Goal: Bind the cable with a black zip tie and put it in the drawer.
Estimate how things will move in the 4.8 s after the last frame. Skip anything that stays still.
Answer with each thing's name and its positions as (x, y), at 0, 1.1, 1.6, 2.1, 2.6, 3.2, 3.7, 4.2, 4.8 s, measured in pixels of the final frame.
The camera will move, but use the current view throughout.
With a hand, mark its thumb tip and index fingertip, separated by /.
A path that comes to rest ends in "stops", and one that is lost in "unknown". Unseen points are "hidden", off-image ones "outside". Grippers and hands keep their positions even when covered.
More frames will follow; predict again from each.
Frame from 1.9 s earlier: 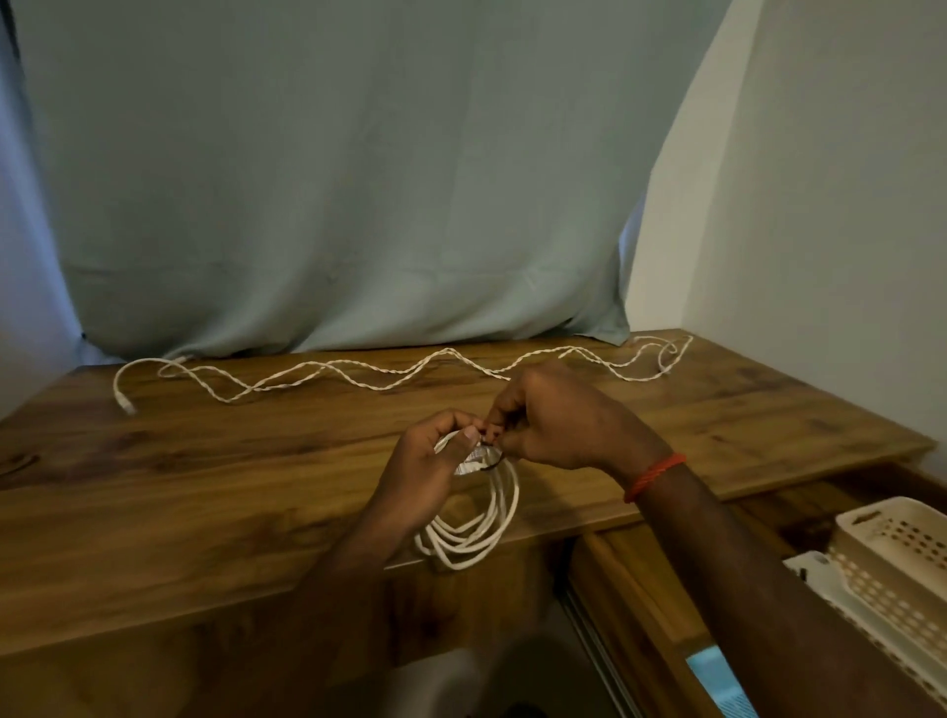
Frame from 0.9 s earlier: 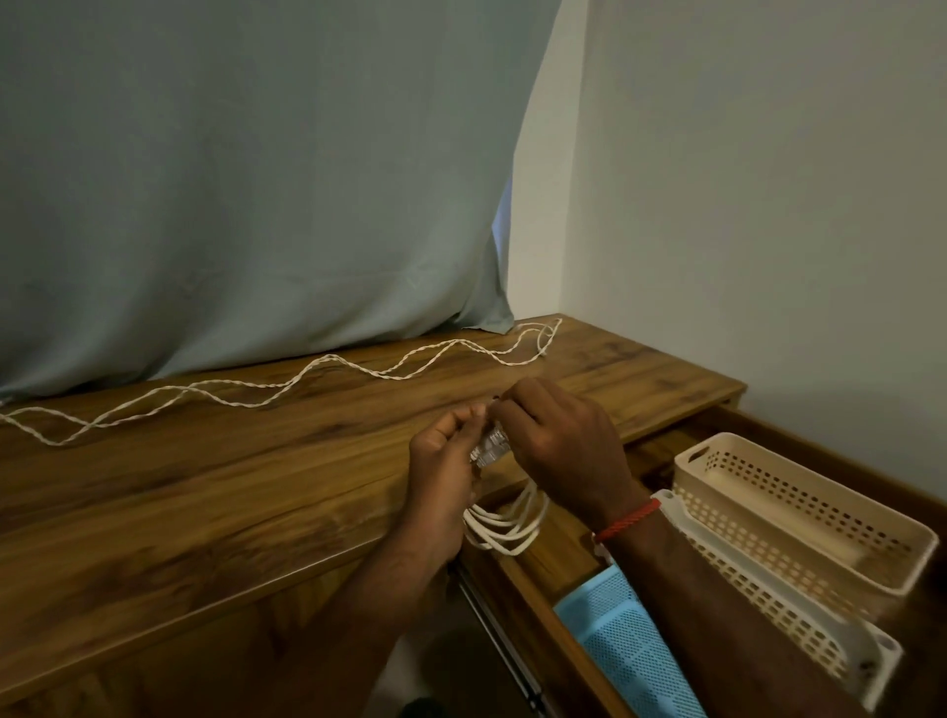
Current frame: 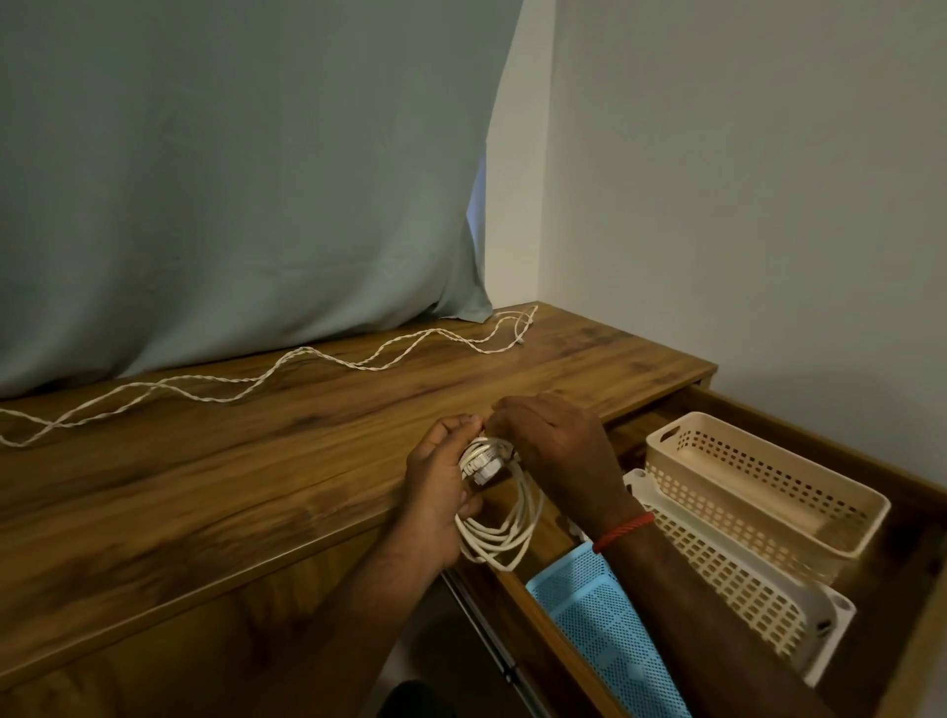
coiled white cable: (499, 508) (469, 503) (476, 512) (471, 512) (477, 488) (494, 484) (588, 500) (644, 512) (706, 504)
black zip tie: (488, 441) (459, 444) (462, 446) (457, 455) (465, 428) (497, 437) (572, 429) (623, 438) (673, 447)
left hand: (482, 420)/(486, 422) (432, 426)/(441, 431) (440, 428)/(452, 433) (437, 434)/(452, 437) (452, 402)/(460, 404) (494, 411)/(471, 410) (587, 455)/(557, 407) (635, 448)/(616, 429) (676, 440)/(665, 421)
right hand: (495, 428)/(496, 420) (480, 459)/(480, 461) (485, 438)/(485, 435) (471, 440)/(467, 440) (470, 400)/(486, 386) (500, 414)/(488, 399) (575, 407)/(563, 397) (634, 426)/(616, 422) (682, 441)/(666, 422)

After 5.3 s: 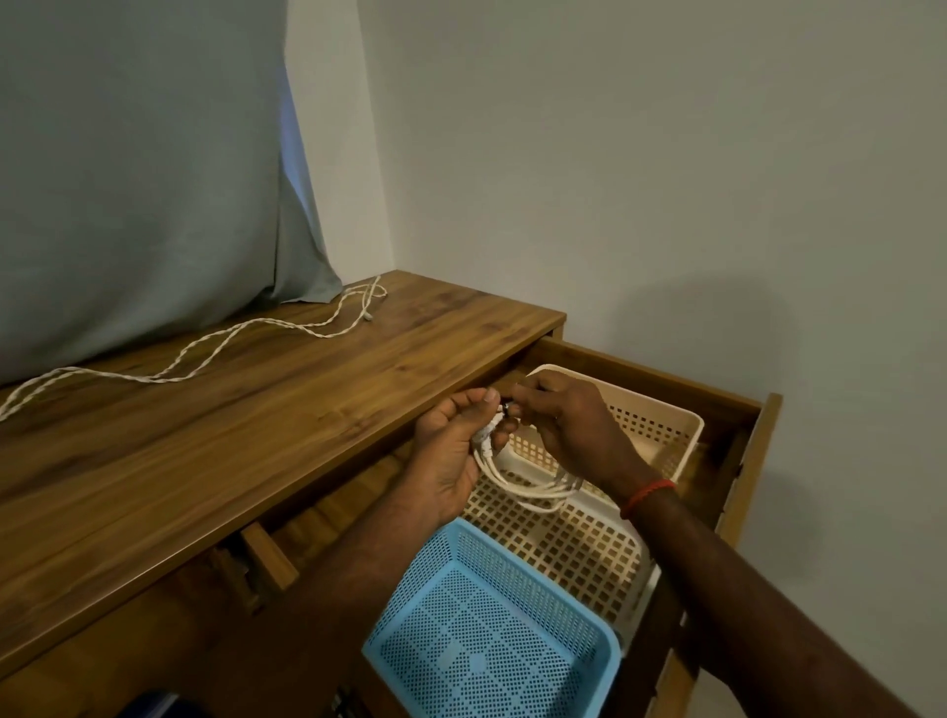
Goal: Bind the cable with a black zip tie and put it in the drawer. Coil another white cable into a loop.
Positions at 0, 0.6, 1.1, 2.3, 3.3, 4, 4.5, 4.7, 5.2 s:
coiled white cable: (518, 466) (567, 386) (569, 426) (603, 419) hidden hidden hidden hidden hidden
black zip tie: (505, 409) (575, 349) (577, 417) hidden hidden hidden hidden hidden hidden
white twisted cable: (163, 376) (163, 376) (163, 376) (163, 376) (163, 376) outside outside outside outside
left hand: (501, 399)/(498, 395) (525, 404)/(531, 413) (520, 410)/(526, 423) (317, 373)/(323, 387) outside outside outside outside outside
right hand: (516, 403)/(500, 394) (593, 348)/(579, 348) (582, 409)/(583, 407) (410, 364)/(418, 364) outside outside outside outside outside

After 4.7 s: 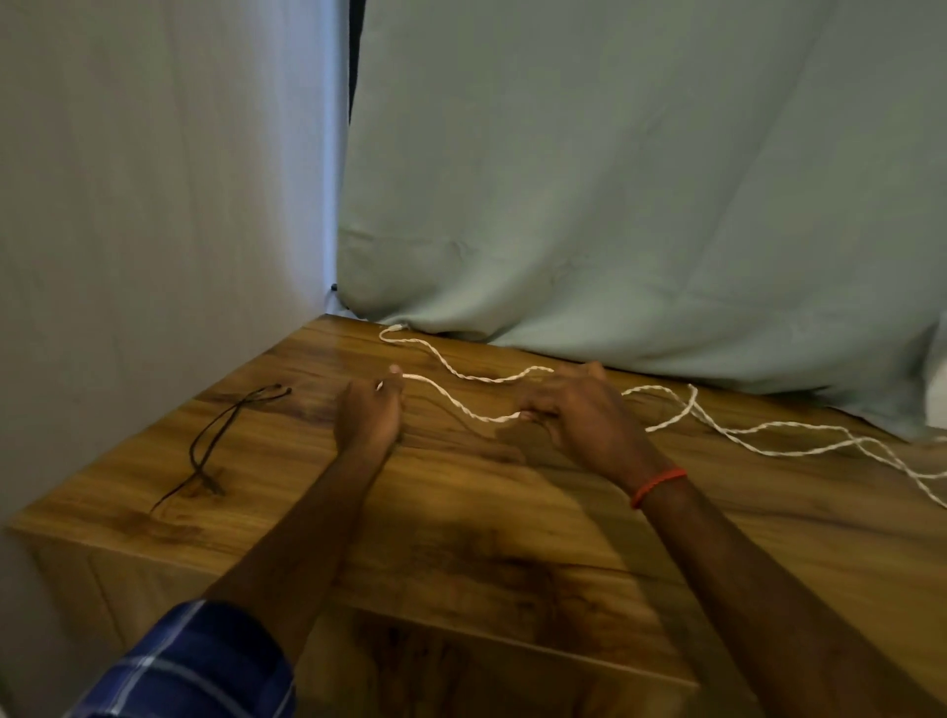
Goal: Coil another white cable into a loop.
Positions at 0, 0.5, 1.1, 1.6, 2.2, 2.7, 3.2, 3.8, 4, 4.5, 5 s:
white twisted cable: (666, 423) (826, 506) (804, 507) (626, 369) (609, 402) (652, 403) (571, 370) (610, 381) (644, 392) (598, 393) (601, 410)
left hand: (393, 361)/(401, 391) (470, 332)/(502, 353) (606, 374)/(591, 438) (530, 316)/(561, 360) (564, 321)/(707, 386) (646, 356)/(651, 434) (563, 327)/(570, 365) (637, 346)/(636, 390) (638, 348)/(651, 421) (615, 350)/(611, 394) (598, 324)/(623, 336)
right hand: (522, 416)/(522, 420) (544, 450)/(537, 443) (626, 423)/(618, 394) (714, 460)/(708, 444) (617, 466)/(617, 451) (692, 396)/(688, 354) (702, 452)/(690, 436) (638, 447)/(644, 436) (670, 401)/(687, 366) (706, 423)/(692, 421) (634, 494)/(626, 467)

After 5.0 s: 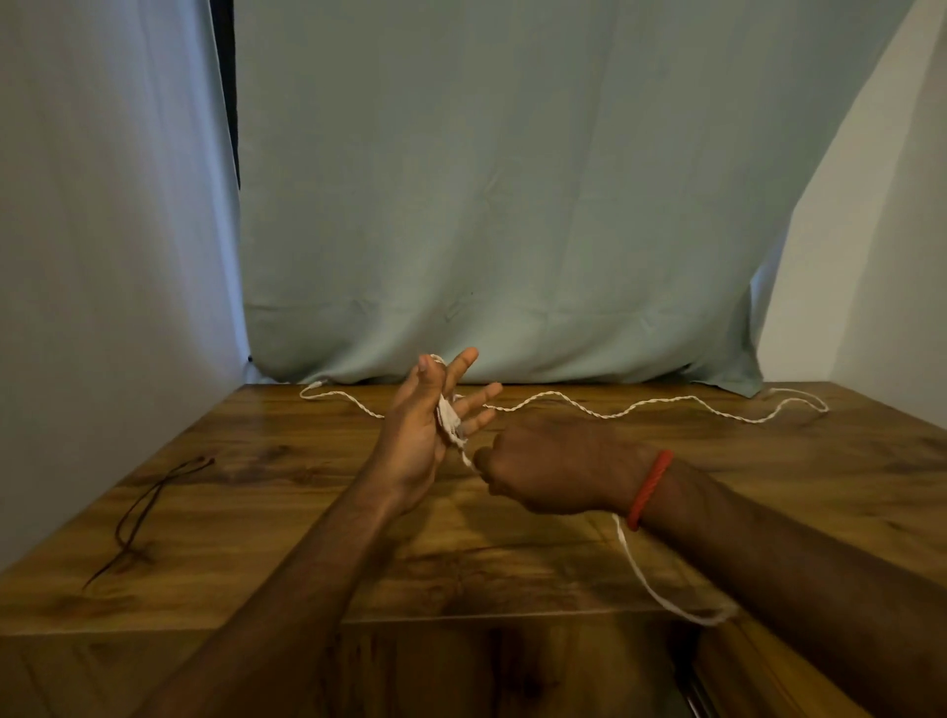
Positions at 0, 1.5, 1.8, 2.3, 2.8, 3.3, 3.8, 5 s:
white twisted cable: (448, 415) (412, 399) (427, 379) (462, 408) (441, 412) (419, 411) (391, 419) (316, 438)
left hand: (430, 352)/(462, 357) (400, 345)/(430, 357) (454, 373)/(458, 383) (500, 421)/(484, 433) (417, 358)/(421, 414) (372, 348)/(379, 404) (335, 356)/(357, 410) (282, 404)/(293, 421)
right hand: (481, 470)/(478, 454) (462, 496)/(463, 481) (438, 469)/(467, 479) (515, 338)/(497, 384) (474, 357)/(436, 381) (461, 378)/(467, 376) (432, 438)/(427, 408) (348, 453)/(349, 453)

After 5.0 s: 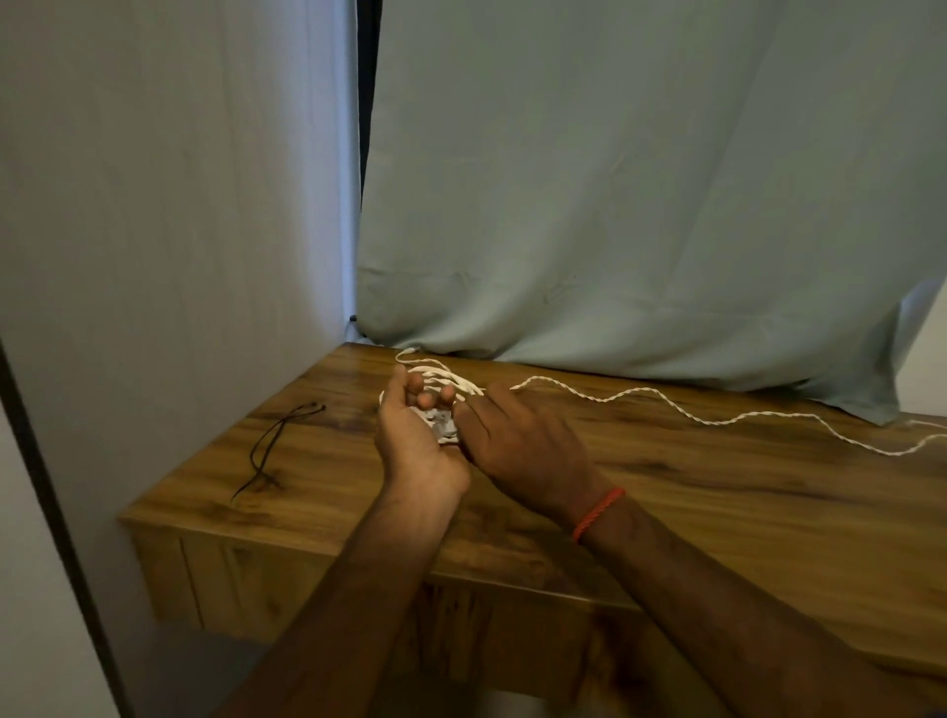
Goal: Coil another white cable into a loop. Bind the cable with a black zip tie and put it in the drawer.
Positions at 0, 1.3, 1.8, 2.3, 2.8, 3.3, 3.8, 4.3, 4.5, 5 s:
white twisted cable: (441, 400) (214, 392) (236, 398) (292, 392) (421, 389) (536, 388) (586, 400) (607, 403) (598, 408) (591, 427)
black zip tie: (274, 441) (261, 436) (300, 418) (413, 305) (448, 382) hidden hidden hidden (618, 424) (672, 403)
left hand: (411, 362)/(423, 380) (173, 352)/(180, 375) (201, 357)/(210, 384) (246, 348)/(270, 375) (387, 346)/(406, 366) (510, 359)/(515, 383) (559, 369)/(572, 380) (578, 374)/(591, 378) (567, 362)/(570, 375) (573, 357)/(573, 372)
right hand: (469, 419)/(469, 419) (251, 497)/(238, 493) (307, 392)/(297, 395) (414, 285)/(406, 289) (454, 387)/(451, 395) (542, 404)/(528, 386) (593, 405)/(623, 399) (609, 407)/(632, 397) (619, 447)/(631, 423) (787, 413)/(752, 396)

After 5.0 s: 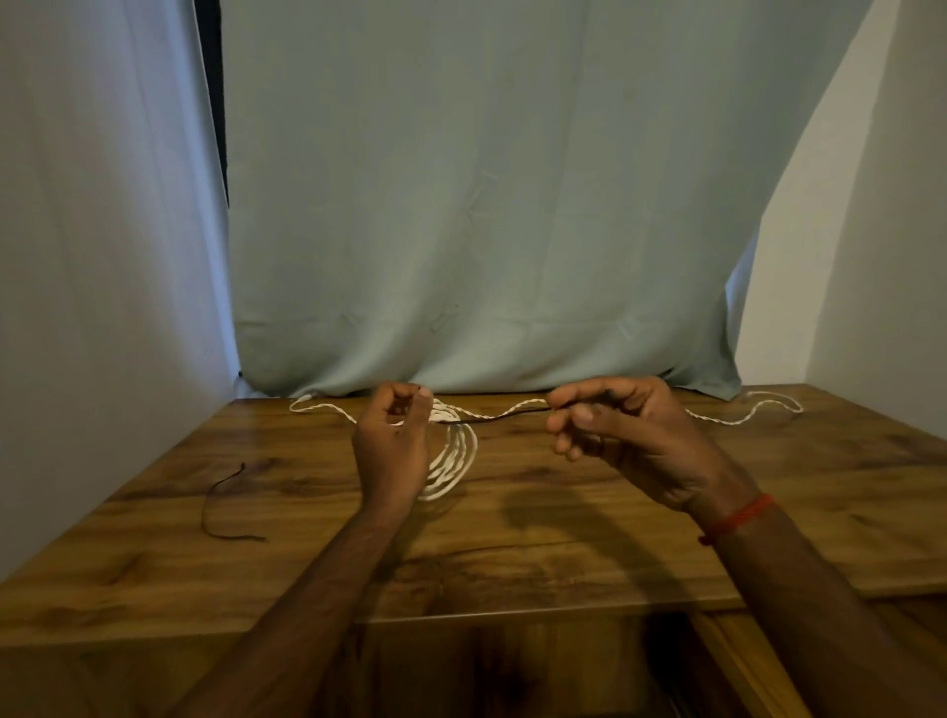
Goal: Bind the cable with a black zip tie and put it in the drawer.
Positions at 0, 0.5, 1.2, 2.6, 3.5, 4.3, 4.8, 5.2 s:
white twisted cable: (447, 449) (447, 470) (445, 463) (421, 474) (429, 453) (417, 454) stops
black zip tie: (496, 416) (414, 547) (431, 549) (471, 429) (465, 451) (454, 439) (443, 441) (438, 443)
left hand: (423, 385)/(424, 400) (441, 405)/(443, 409) (434, 400)/(436, 404) (412, 410)/(413, 413) (427, 400)/(430, 387) (422, 403)/(417, 386) stops
right hand: (573, 411)/(548, 401) (558, 347)/(558, 331) (461, 601)/(447, 587) (533, 388)/(529, 362) (442, 401)/(446, 386) (432, 406)/(446, 385) (418, 409)/(426, 391) (422, 412)/(430, 394)

